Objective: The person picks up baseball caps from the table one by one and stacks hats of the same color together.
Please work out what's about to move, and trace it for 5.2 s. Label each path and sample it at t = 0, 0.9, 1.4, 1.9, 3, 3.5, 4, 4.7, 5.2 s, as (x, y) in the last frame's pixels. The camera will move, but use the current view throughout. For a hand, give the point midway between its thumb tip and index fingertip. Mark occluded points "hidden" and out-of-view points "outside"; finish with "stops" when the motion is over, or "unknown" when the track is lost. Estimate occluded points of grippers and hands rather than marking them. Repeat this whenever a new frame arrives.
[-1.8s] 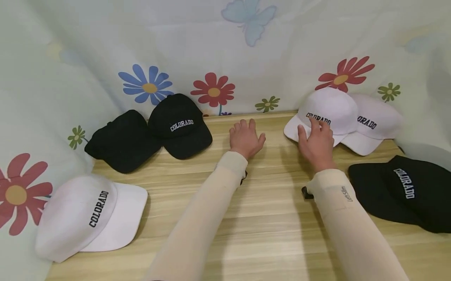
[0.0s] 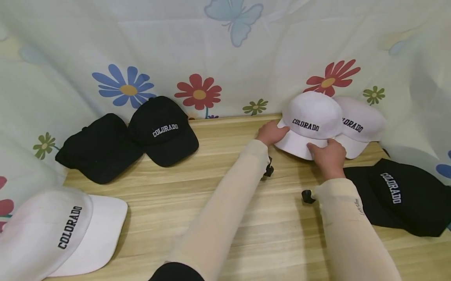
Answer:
white Colorado baseball cap: (310, 123) (291, 127) (264, 147) (236, 170) (192, 224) (192, 223) (192, 224) (200, 205) (200, 205)
left hand: (287, 128) (264, 135) (240, 155) (212, 178) (169, 233) (170, 231) (168, 232) (125, 237) (83, 258)
right hand: (318, 142) (308, 146) (286, 158) (262, 177) (225, 222) (226, 231) (224, 228) (163, 227) (117, 208)

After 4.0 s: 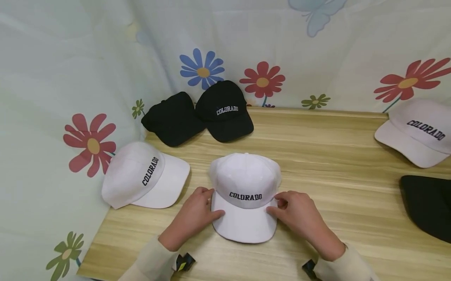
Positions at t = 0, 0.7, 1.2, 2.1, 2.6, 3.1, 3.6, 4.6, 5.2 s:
white Colorado baseball cap: (245, 194) (254, 180) stops
white Colorado baseball cap: (144, 176) (144, 176) (144, 176) (144, 178) (141, 179) (145, 179) (146, 170) (202, 160) (237, 167)
left hand: (222, 198) (191, 192) (159, 200) (142, 209) (146, 209) (145, 205) (142, 191) (183, 173) (210, 177)
right hand: (273, 205) (227, 187) (191, 166) (182, 162) (176, 165) (178, 171) (183, 159) (233, 156) (265, 170)

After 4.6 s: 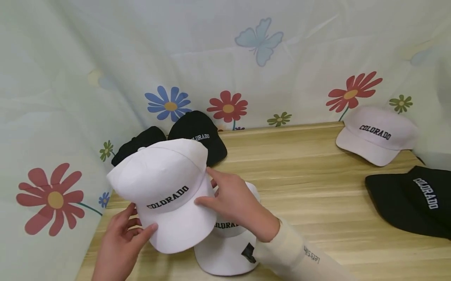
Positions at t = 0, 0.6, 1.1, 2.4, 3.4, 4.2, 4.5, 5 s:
white Colorado baseball cap: (166, 193) (200, 196) (212, 204) (224, 220) (223, 220) (218, 210) stops
left hand: (155, 208) (184, 207) (195, 212) (206, 230) (201, 223) (264, 202) (291, 193) (317, 172)
right hand: (202, 183) (236, 192) (247, 200) (253, 224) (259, 216) (311, 180) (332, 171) (368, 158)

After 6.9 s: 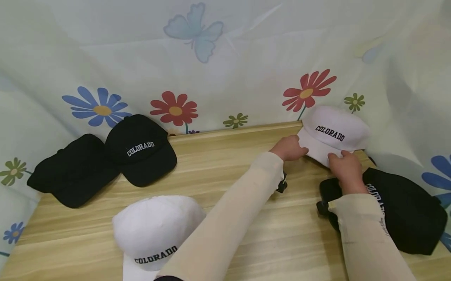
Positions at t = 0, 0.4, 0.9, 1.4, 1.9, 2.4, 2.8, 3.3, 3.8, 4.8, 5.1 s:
white Colorado baseball cap: (331, 134) (331, 134) (321, 138) (317, 140) (315, 142) (308, 144) (295, 144) (282, 145) (263, 149) (226, 161) (213, 169)
left hand: (304, 145) (306, 145) (295, 150) (289, 156) (286, 158) (279, 159) (269, 160) (255, 161) (239, 164) (207, 173) (197, 179)
right hand: (340, 151) (335, 150) (340, 152) (334, 156) (332, 156) unknown

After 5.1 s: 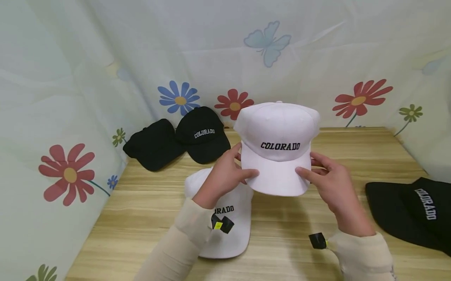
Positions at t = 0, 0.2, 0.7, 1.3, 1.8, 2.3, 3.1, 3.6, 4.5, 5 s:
white Colorado baseball cap: (278, 145) (272, 149) (255, 156) (228, 170) (216, 186) (218, 207) (218, 213) stops
left hand: (258, 157) (251, 160) (232, 168) (206, 178) (196, 192) (199, 212) (201, 221) (200, 221) (181, 188) (186, 163)
right hand: (304, 158) (298, 160) (281, 168) (257, 181) (244, 195) (243, 214) (244, 222) (243, 221) (253, 192) (248, 156)

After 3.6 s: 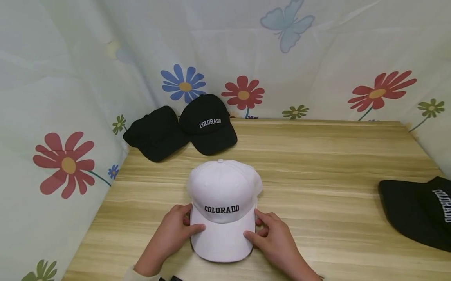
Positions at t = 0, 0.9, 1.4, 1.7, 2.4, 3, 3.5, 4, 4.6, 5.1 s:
black Colorado baseball cap: (208, 123) (208, 123) (208, 123) (208, 123) (208, 123) (207, 116) (204, 115) (201, 105) (206, 98) (226, 103)
left hand: (207, 217) (187, 182) (192, 156) (197, 149) (199, 145) (201, 145) (197, 143) (193, 130) (196, 122) (209, 123)
right hand: (252, 218) (263, 188) (258, 151) (250, 140) (239, 133) (234, 131) (231, 132) (233, 121) (243, 112) (262, 116)

